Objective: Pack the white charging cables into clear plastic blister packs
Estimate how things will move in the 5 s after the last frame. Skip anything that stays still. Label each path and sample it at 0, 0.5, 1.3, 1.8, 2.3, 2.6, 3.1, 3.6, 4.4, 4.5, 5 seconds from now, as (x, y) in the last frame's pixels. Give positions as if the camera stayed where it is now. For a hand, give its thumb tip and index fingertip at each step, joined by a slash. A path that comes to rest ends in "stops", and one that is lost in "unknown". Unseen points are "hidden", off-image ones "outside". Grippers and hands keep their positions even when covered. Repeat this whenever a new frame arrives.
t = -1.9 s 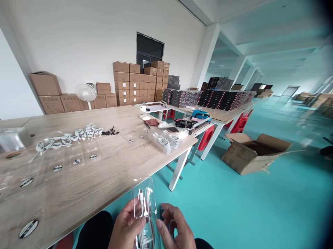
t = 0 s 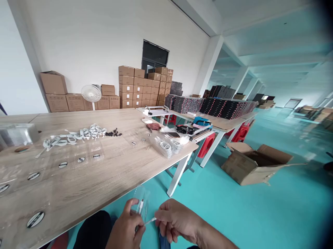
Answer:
clear plastic blister pack: (140, 211) (153, 225) (140, 202) (139, 199) (137, 202) (136, 203) (134, 197) (142, 189) (146, 148) (147, 150) (156, 170)
coiled white charging cable: (142, 225) (154, 236) (141, 210) (140, 208) (137, 212) (136, 212) (135, 207) (143, 195) (145, 153) (146, 154) (154, 178)
left hand: (141, 226)/(141, 234) (159, 244)/(157, 243) (143, 204)/(140, 187) (145, 211)/(142, 191) (137, 213)/(140, 197) (137, 207)/(139, 187) (133, 193)/(134, 180) (141, 177)/(140, 164) (149, 151)/(146, 142) (148, 151)/(145, 142) (159, 158)/(157, 150)
right hand: (156, 215)/(159, 226) (148, 220)/(148, 226) (148, 196)/(145, 184) (148, 198)/(141, 188) (146, 203)/(139, 189) (142, 202)/(139, 187) (149, 197)/(144, 184) unknown

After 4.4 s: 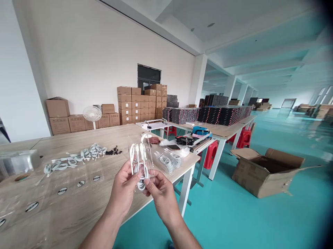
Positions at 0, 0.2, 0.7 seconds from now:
clear plastic blister pack: (142, 166) (143, 167) (152, 188)
coiled white charging cable: (141, 171) (142, 172) (150, 197)
left hand: (144, 168)/(142, 159) (144, 169)/(141, 159) (153, 175)/(152, 167)
right hand: (145, 177)/(147, 173) (146, 179)/(147, 176) (151, 165)/(152, 157)

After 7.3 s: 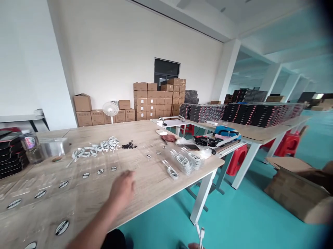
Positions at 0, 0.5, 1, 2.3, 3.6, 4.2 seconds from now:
clear plastic blister pack: (113, 166) (138, 172) (179, 242) outside outside outside
left hand: (134, 184)/(137, 180) (134, 190)/(145, 189) (170, 245)/(150, 208) (172, 243)/outside (169, 237)/(167, 236) (169, 237)/(167, 238)

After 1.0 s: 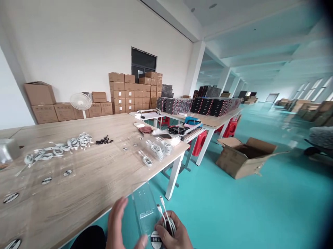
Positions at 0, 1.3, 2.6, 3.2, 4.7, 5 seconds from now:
clear plastic blister pack: (148, 216) (140, 234) (140, 236) (139, 234) (133, 230) (133, 231)
coiled white charging cable: (168, 221) outside (148, 248) (145, 245) (144, 240) (142, 241)
left hand: (141, 220)/(124, 195) (143, 219)/(141, 231) (141, 214)/(140, 214) (141, 214)/(140, 215) (136, 211)/(133, 213) (132, 207)/(131, 211)
right hand: (156, 221)/(160, 224) (141, 230)/outside (149, 224)/(147, 234) (147, 233)/(145, 239) (153, 241)/(158, 246) (153, 245)/(152, 235)

